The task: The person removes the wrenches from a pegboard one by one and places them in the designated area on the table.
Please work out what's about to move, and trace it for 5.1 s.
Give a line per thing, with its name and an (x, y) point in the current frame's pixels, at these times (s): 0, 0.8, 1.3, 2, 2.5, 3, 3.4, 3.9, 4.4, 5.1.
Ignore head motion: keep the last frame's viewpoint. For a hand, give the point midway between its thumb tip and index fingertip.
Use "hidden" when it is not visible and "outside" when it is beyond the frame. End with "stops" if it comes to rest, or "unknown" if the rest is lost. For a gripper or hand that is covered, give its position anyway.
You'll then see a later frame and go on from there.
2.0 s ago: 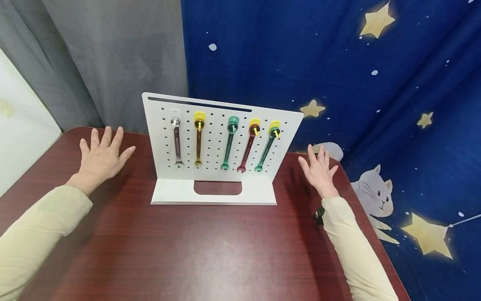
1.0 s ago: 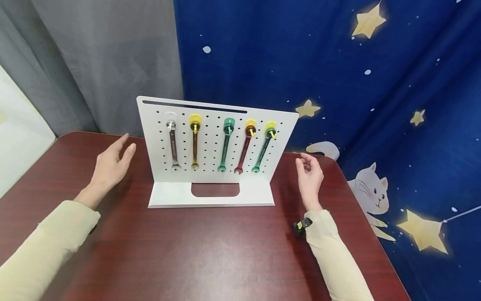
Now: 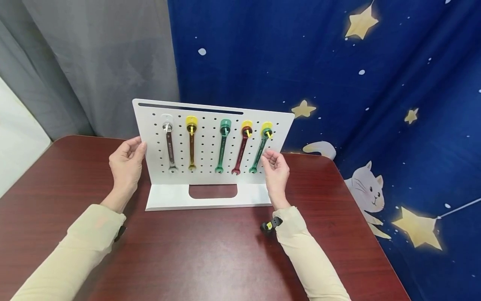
teal blue wrench: (260, 151) (257, 153) (261, 155) (264, 161) (267, 167) (269, 170) (270, 167) (285, 169) (291, 180) (287, 188)
right hand: (260, 154) (254, 154) (257, 155) (260, 161) (263, 167) (265, 170) (267, 167) (282, 169) (287, 179) (284, 187)

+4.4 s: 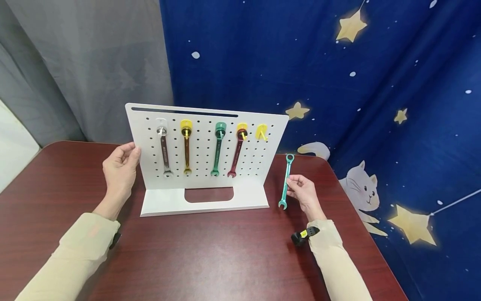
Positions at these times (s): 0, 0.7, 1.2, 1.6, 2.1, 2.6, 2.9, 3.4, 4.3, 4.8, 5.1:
teal blue wrench: (286, 181) (283, 190) (283, 193) stops
right hand: (283, 180) (280, 188) (279, 191) (279, 192) (280, 192) (280, 192) (280, 192) (279, 192) (270, 172) (247, 160) (241, 158)

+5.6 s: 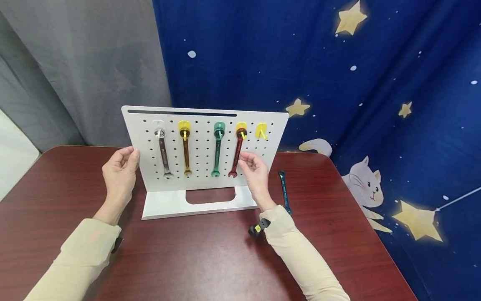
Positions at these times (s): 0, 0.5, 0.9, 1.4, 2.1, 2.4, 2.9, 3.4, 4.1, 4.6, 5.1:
red wrench: (238, 153) (236, 155) (237, 157) (240, 159) (240, 162) (242, 165) (244, 169) (245, 172) (250, 171) (270, 176) (286, 183)
right hand: (236, 158) (233, 158) (233, 159) (236, 162) (236, 166) (238, 168) (241, 173) (242, 174) (248, 175) (267, 180) (283, 183)

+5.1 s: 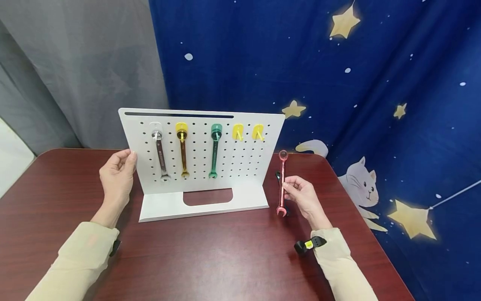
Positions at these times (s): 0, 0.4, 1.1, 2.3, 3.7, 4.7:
red wrench: (283, 183) (288, 187) (291, 191) stops
right hand: (279, 184) (285, 186) (288, 191) (290, 193) (292, 183) (249, 169)

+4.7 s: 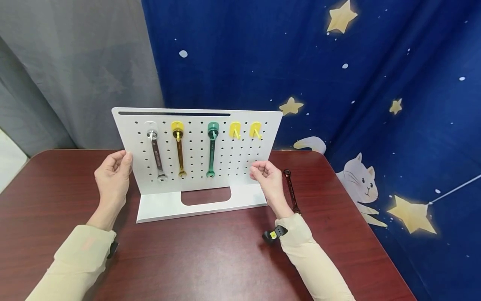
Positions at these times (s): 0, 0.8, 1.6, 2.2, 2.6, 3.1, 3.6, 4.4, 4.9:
green wrench: (212, 153) (212, 153) (212, 153) (209, 153) (208, 156) (211, 158) (213, 161) (215, 167) (217, 173)
right hand: (247, 167) (218, 162) (211, 162) (206, 162) (205, 162) (205, 164) (208, 167) (211, 174) (212, 182)

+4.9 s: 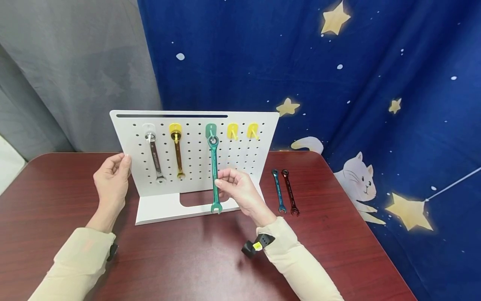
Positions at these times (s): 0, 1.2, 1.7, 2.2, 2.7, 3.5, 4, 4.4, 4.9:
green wrench: (215, 174) (224, 173) (242, 176) (266, 179) (284, 180) (298, 188) stops
right hand: (211, 182) (221, 183) (239, 185) (262, 186) (280, 184) (293, 191) (297, 192) stops

